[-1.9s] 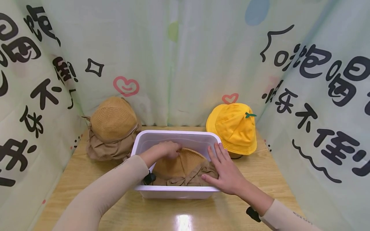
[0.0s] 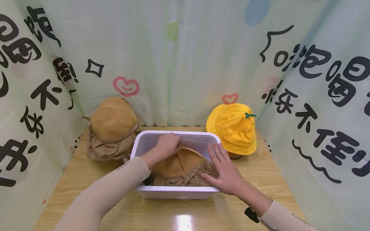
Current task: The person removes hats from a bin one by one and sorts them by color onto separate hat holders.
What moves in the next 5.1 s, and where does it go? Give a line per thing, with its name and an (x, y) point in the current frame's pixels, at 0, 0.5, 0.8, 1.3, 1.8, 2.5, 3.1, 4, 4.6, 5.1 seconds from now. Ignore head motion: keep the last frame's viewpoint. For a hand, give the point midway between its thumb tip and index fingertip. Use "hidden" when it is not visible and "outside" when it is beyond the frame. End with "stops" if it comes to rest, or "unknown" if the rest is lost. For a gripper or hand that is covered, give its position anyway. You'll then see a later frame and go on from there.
tan woven hat with brown fabric brim: (181, 167) (179, 161) (180, 155) (181, 143) (175, 137) (167, 135) (157, 144) (157, 147) (168, 146) (169, 145)
left hand: (182, 147) (180, 137) (182, 135) (181, 127) (174, 116) (159, 102) (150, 110) (168, 112) (180, 125) (172, 121)
right hand: (210, 159) (211, 159) (210, 160) (209, 161) (210, 161) (210, 161) (205, 154) (175, 124) (184, 124) (185, 120)

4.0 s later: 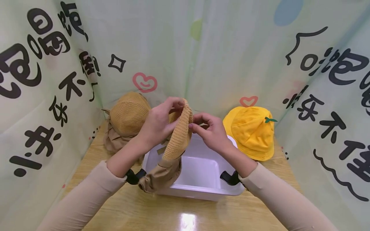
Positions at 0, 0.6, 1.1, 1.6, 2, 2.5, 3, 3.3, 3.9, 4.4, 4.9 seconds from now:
tan woven hat with brown fabric brim: (175, 145) (186, 145) (187, 144) (186, 137) (177, 129) (162, 122) (148, 115) (141, 109) (132, 113) (135, 117) (136, 116)
left hand: (188, 111) (199, 125) (191, 120) (180, 113) (172, 106) (154, 97) (140, 87) (133, 84) (121, 87) (129, 102) (124, 104)
right hand: (193, 123) (202, 124) (204, 120) (210, 116) (206, 113) (192, 105) (180, 100) (174, 100) (162, 103) (161, 104) (166, 101)

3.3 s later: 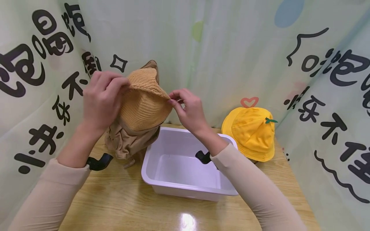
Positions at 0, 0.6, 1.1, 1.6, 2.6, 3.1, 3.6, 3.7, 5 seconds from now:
tan woven hat with brown fabric brim: (142, 108) (133, 112) (136, 116) (137, 115) (128, 115) (133, 116) (136, 114) (136, 115) (135, 118)
left hand: (134, 84) (122, 87) (130, 102) (125, 103) (109, 103) (138, 100) (149, 99) (149, 100) (147, 107)
right hand: (174, 100) (163, 103) (162, 104) (166, 101) (153, 105) (153, 113) stops

